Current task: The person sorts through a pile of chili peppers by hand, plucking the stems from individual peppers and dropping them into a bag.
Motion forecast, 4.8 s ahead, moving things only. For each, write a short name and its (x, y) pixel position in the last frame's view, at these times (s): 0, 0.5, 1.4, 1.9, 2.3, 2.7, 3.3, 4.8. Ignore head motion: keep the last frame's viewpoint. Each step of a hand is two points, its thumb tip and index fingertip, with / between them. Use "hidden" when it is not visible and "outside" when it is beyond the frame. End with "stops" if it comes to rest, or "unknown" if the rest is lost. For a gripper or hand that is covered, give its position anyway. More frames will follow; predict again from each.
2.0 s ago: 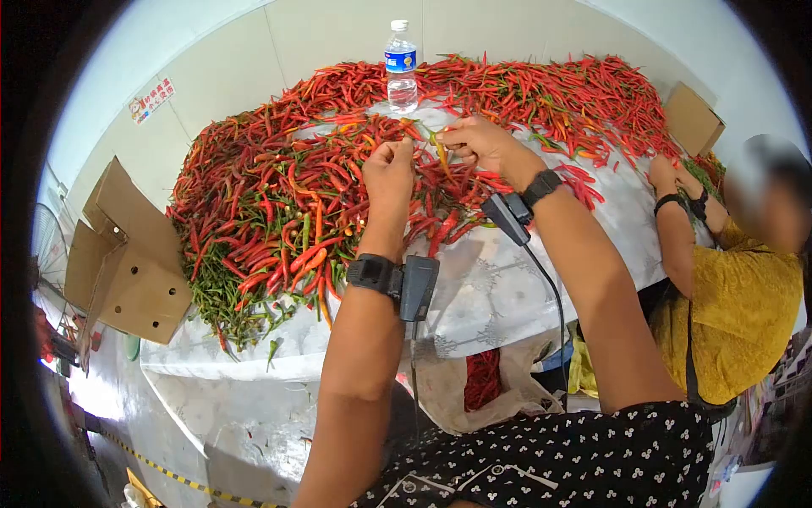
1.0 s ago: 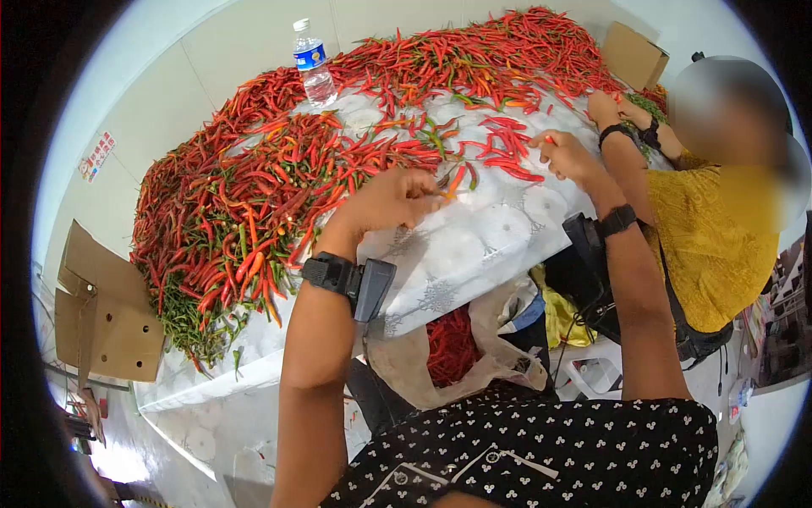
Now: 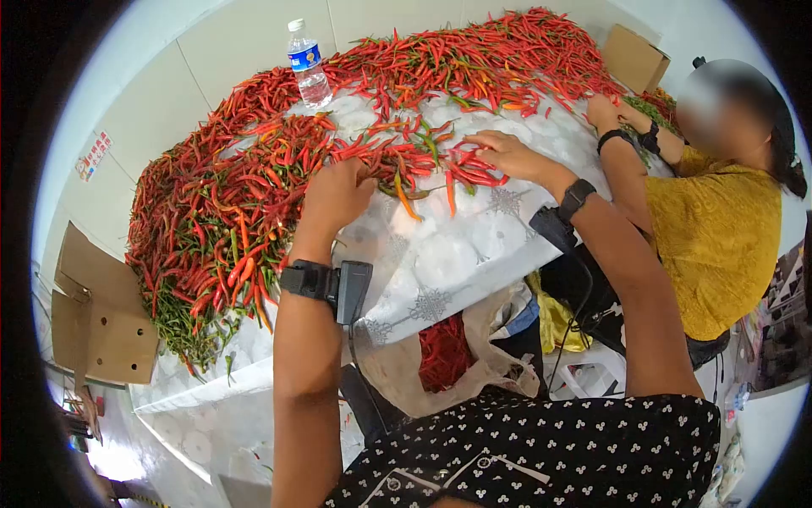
orange chili pepper: (405, 198) (405, 198) (396, 221) (376, 168) (394, 138) (381, 145) (394, 179) (394, 179)
bunch of red chili peppers: (476, 168) (471, 185) (438, 238) (438, 326) hidden hidden hidden hidden
left hand: (369, 183)/(360, 178) (392, 190)/(390, 180) (372, 216)/(380, 201) (361, 190)/(359, 184) (383, 161)/(379, 164) (366, 155)/(356, 141) (377, 150)/(376, 144) (391, 121)/(387, 137)
right hand: (476, 157)/(466, 140) (473, 199)/(476, 177) (445, 250)/(442, 229) (440, 332)/(433, 309) (455, 215)/(451, 213) (435, 144)/(431, 137) (427, 159)/(422, 157) (408, 136)/(399, 143)

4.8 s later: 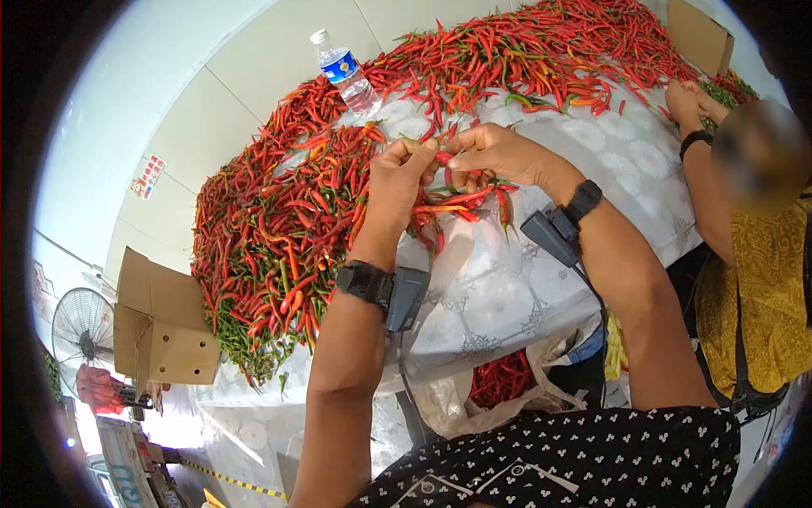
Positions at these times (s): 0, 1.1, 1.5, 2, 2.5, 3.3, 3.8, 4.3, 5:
bunch of red chili peppers: (445, 157) (477, 128) (477, 118) (486, 113) (528, 117) (523, 122) (450, 159) (412, 149) (412, 144)
left hand: (430, 142)/(428, 161) (450, 161)/(444, 163) (455, 161)/(453, 164) (452, 162)/(452, 162) (440, 114)/(430, 99) (440, 119)/(448, 118) (407, 197)/(412, 188) (394, 190)/(393, 180) (404, 186)/(408, 191)
right hand: (452, 159)/(444, 165) (462, 141)/(461, 143) (463, 125)/(467, 126) (491, 97)/(496, 104) (525, 94)/(519, 100) (513, 100)/(509, 108) (427, 144)/(433, 149) (401, 134)/(407, 138) (403, 152)/(418, 148)

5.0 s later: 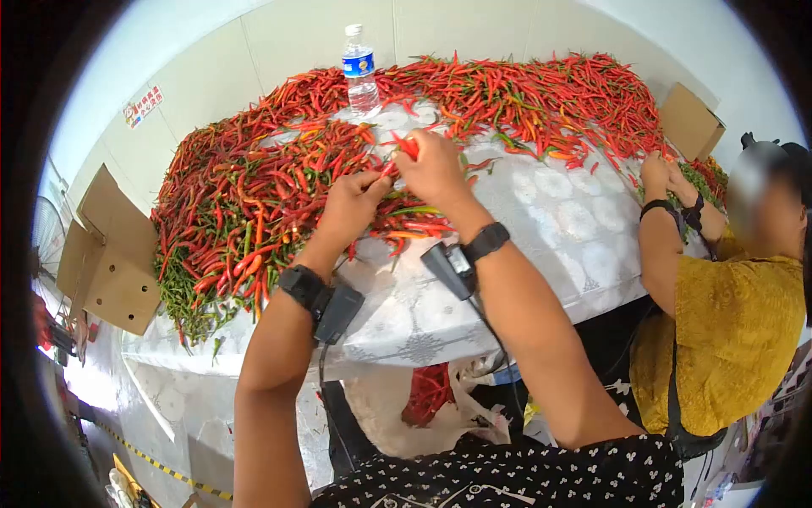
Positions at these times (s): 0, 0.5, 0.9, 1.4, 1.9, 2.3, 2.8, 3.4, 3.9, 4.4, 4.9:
bunch of red chili peppers: (407, 147) (425, 145) (423, 150) (431, 164) (419, 175) (410, 185) (411, 188) (406, 177) (400, 172) (411, 159) (412, 159)
left hand: (387, 183)/(388, 190) (380, 161)/(382, 171) (391, 167)/(392, 159) (412, 198)/(414, 191) (368, 153)/(378, 158) (374, 152)/(377, 165) (374, 156)/(368, 170) (317, 141)/(345, 140) (331, 138)/(375, 136) (363, 154)/(377, 154) (386, 169)/(383, 170)
right hand: (398, 152)/(411, 153) (401, 154)/(428, 165) (415, 136)/(421, 145) (422, 135)/(418, 149) (405, 145)/(396, 160) (394, 161)/(385, 178) (385, 168)/(385, 174) (387, 158)/(388, 164) (373, 172)/(382, 169) (392, 150)/(397, 153) (389, 143)/(397, 144)

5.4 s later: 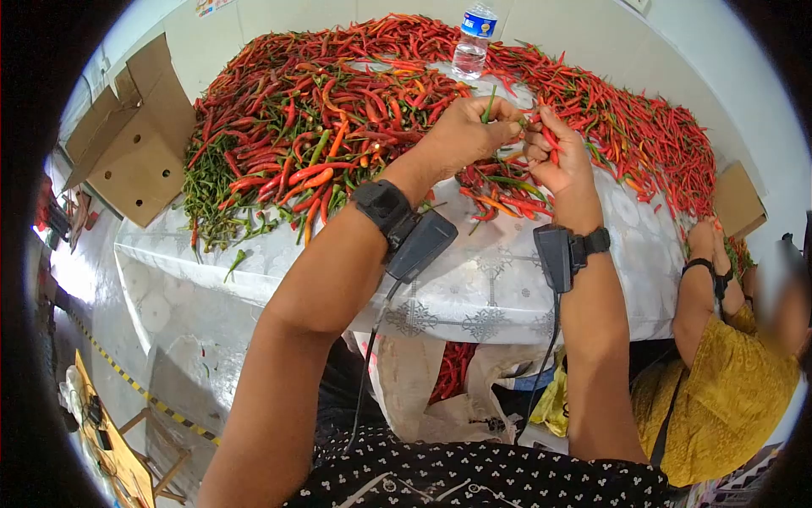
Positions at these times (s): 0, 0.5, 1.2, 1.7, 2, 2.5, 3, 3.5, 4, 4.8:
bunch of red chili peppers: (548, 140) (529, 154) (527, 154) (538, 154) (567, 144) (552, 150) (556, 163) (540, 157) (561, 166) (553, 165)
left hand: (523, 128)/(519, 130) (472, 81)/(503, 102) (501, 114)/(491, 126) (478, 108)/(466, 103) (495, 159)/(501, 145) (456, 159)/(461, 155) (486, 139)/(485, 135) (501, 118)/(499, 125) (501, 162)/(497, 157) (524, 153)/(519, 146)
right hand: (548, 106)/(540, 115) (510, 122)/(507, 122) (505, 131)/(506, 131) (523, 124)/(521, 128) (563, 114)/(560, 119) (535, 155)/(544, 159) (535, 140)/(540, 150) (521, 133)/(525, 140) (555, 139)/(551, 140) (544, 135)/(542, 136)

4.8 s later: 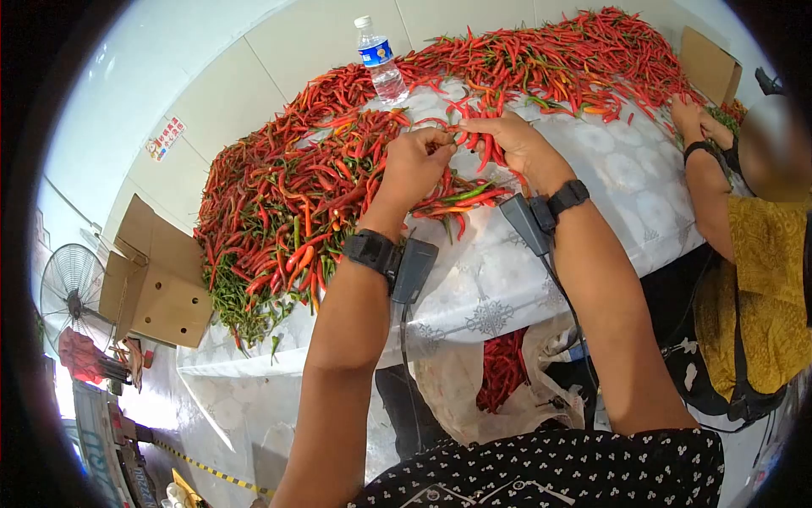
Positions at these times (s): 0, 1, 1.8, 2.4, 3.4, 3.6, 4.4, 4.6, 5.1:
bunch of red chili peppers: (486, 144) (500, 328) hidden hidden hidden hidden hidden hidden hidden
green chili pepper: (467, 194) (467, 194) (467, 194) (467, 194) (467, 194) (467, 194) (446, 144) (451, 148) (455, 138)
small bunch of red chili peppers: hidden hidden hidden (459, 147) (468, 118) (486, 117) (495, 127) (491, 118) (483, 115)
left hand: (453, 149)/(448, 145) (432, 136)/(430, 144) (438, 139)/(436, 146) (424, 136)/(425, 143) (446, 135)/(445, 137) (444, 140)/(445, 138) (444, 140)/(450, 147) (450, 137)/(466, 147) (452, 136)/(460, 146)
right hand: (460, 123)/(462, 125) (484, 356)/(492, 348) (483, 199)/(474, 191) (471, 156)/(466, 155) (471, 108)/(469, 112) (487, 96)/(480, 104) (470, 124)/(475, 128) (465, 127)/(472, 127) (463, 125)/(470, 128)

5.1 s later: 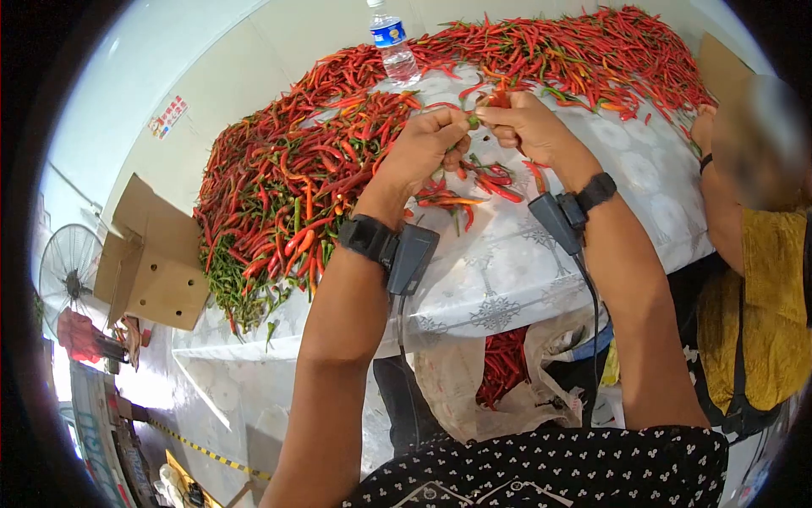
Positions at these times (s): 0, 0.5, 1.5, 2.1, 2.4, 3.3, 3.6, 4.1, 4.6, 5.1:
small bunch of red chili peppers: (500, 102) (505, 117) (540, 96) (506, 95) (552, 102) (559, 120) (564, 114) (570, 115) (585, 116) (589, 116)
left hand: (467, 121)/(474, 132) (117, 141)/(114, 124) (501, 162)/(490, 159) (478, 113)/(487, 134) (466, 119)/(464, 136) (501, 108)/(492, 105) (501, 107)/(489, 111) (526, 77)/(511, 54) (584, 69)/(548, 34) (552, 55)/(539, 41)
right hand: (479, 111)/(485, 114) (493, 99)/(495, 107) (521, 87)/(521, 91) (492, 103)/(494, 106) (541, 74)/(539, 87) (547, 97)/(543, 98) (543, 96)/(553, 102) (554, 91)/(561, 97) (578, 87)/(578, 88) (587, 88)/(586, 94)

